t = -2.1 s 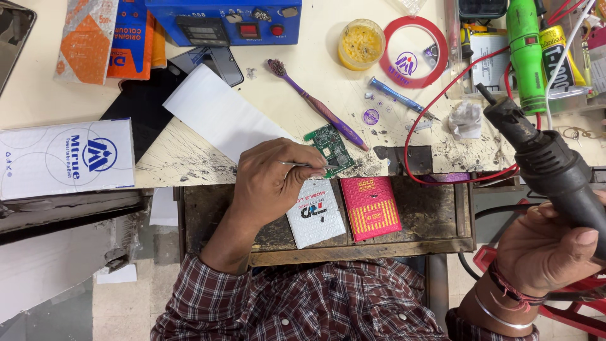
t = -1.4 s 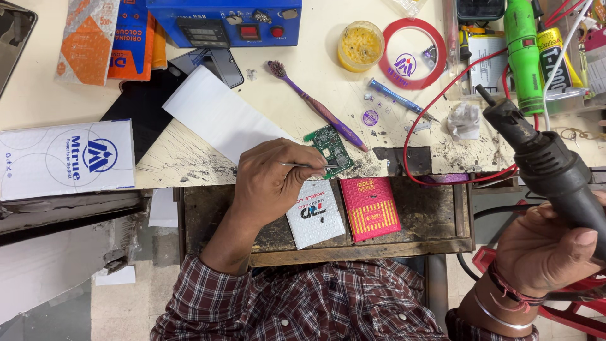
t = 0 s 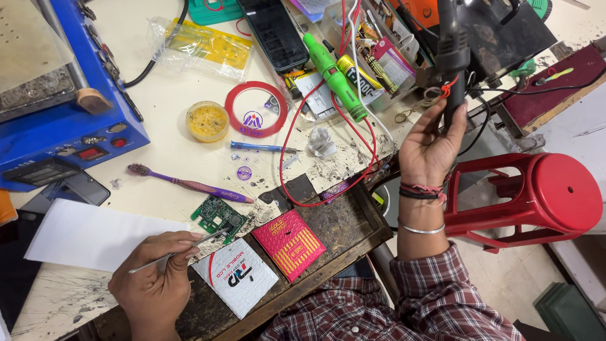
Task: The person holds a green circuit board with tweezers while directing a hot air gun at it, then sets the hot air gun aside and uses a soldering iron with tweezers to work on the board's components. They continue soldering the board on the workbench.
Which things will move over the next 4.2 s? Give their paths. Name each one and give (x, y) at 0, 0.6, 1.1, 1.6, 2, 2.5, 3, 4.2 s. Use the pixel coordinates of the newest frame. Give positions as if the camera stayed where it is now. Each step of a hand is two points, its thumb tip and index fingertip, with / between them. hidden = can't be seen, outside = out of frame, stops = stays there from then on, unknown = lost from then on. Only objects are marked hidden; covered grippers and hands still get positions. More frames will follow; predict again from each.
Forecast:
black hot air gun: (453, 52) (451, 67) (451, 67) (451, 67) (451, 67) (451, 67) hidden hidden
metal tweezers: (178, 252) (176, 254) (174, 253) (162, 253) (163, 252) (151, 249) (254, 271) (276, 186)
green circuit board: (219, 219) (219, 219) (219, 219) (219, 219) (219, 219) (219, 219) (219, 219) (215, 194)
left hand: (190, 237)/(183, 239) (190, 240)/(181, 243) (188, 240)/(181, 242) (180, 239)/(171, 241) (182, 236)/(174, 240) (173, 238)/(166, 236) (249, 266)/(244, 252) (203, 217)/(165, 173)
right hand: (467, 108)/(459, 100) (494, 115)/(489, 113) (477, 95)/(484, 93) (515, 101)/(503, 96) (517, 74)/(522, 54) (482, 174)/(482, 161) (266, 260)/(261, 237) (257, 191)/(260, 182)

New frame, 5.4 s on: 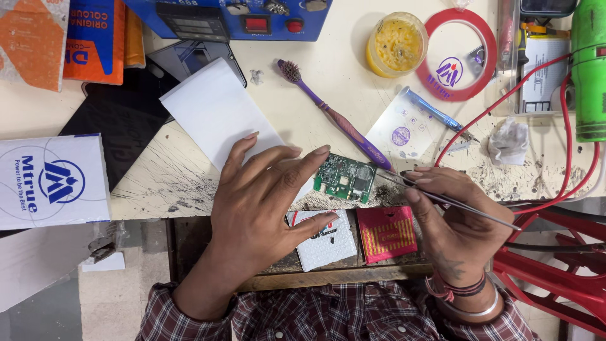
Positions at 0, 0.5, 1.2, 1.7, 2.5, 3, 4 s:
metal tweezers: (447, 200) (455, 204) (469, 219) (542, 313) (460, 298) (456, 288) outside
green circuit board: (346, 178) (347, 199) stops
purple toothbrush: (334, 115) (334, 115) (334, 115) (334, 115) (334, 115) (379, 133) (331, 187)
left hand: (336, 219)/(322, 148) (328, 215)/(316, 152) (318, 214)/(316, 150) (328, 282)/(328, 274) (353, 237)/(391, 214) (375, 163)/(387, 151) outside/(389, 340)
right hand: (409, 191)/(422, 181) (415, 195)/(430, 186) (433, 201)/(451, 199) (490, 300)/(480, 276) (440, 289)/(442, 280) (440, 277)/(441, 270) outside/(388, 324)

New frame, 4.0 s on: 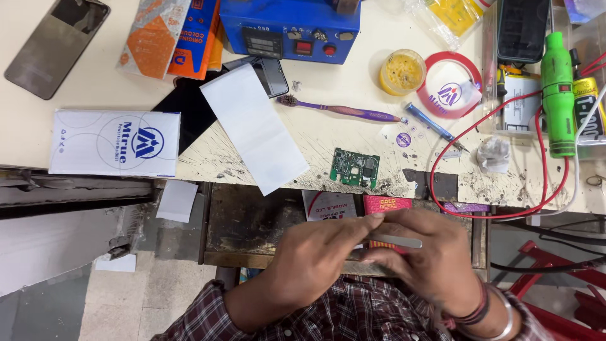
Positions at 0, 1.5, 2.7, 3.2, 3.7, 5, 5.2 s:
metal tweezers: (390, 240) (313, 156) (270, 172) (265, 175) (265, 178) (306, 152) (319, 149)
purple toothbrush: (339, 110) (398, 71) (401, 65) stops
left hand: (360, 241)/(370, 215) (326, 156)/(324, 148) (283, 171)/(279, 171) (282, 177)/(280, 173) (287, 180)/(282, 172) (333, 157)/(326, 151) (344, 153)/(335, 143)
right hand: (368, 257)/(373, 229) (411, 78)/(397, 60) unknown

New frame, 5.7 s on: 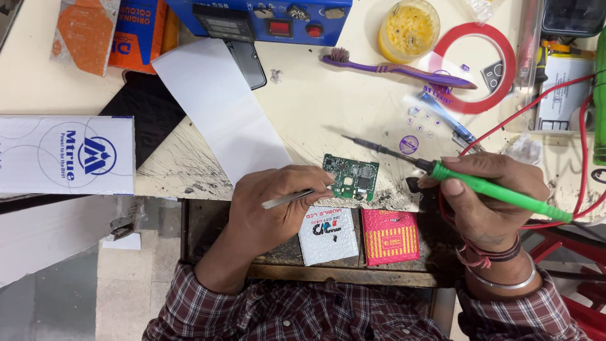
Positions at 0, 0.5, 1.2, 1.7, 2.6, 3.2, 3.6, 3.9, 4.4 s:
green soldering iron: (461, 180) (468, 198) (466, 203) (463, 201) stops
right hand: (450, 177)/(451, 164) (455, 188)/(453, 177) (448, 190)/(448, 185) (443, 190)/(445, 183) (439, 189)/(442, 182) (440, 186)/(442, 183) stops

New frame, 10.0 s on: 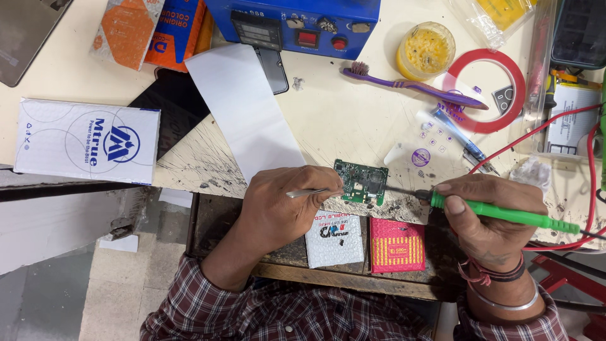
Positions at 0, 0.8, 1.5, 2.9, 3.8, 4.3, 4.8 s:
metal tweezers: (313, 192) (313, 191) (288, 191) (300, 202) (307, 200) stops
green soldering iron: (470, 207) (472, 208) (462, 222) (467, 219) (473, 213) stops
left hand: (340, 194)/(333, 183) (338, 193)/(334, 182) (324, 188)/(324, 186) (331, 196)/(326, 196) (335, 201)/(329, 193) stops
right hand: (451, 194)/(450, 192) (454, 194)/(452, 194) (448, 216)/(441, 213) (451, 209)/(444, 206) (455, 199)/(452, 198) stops

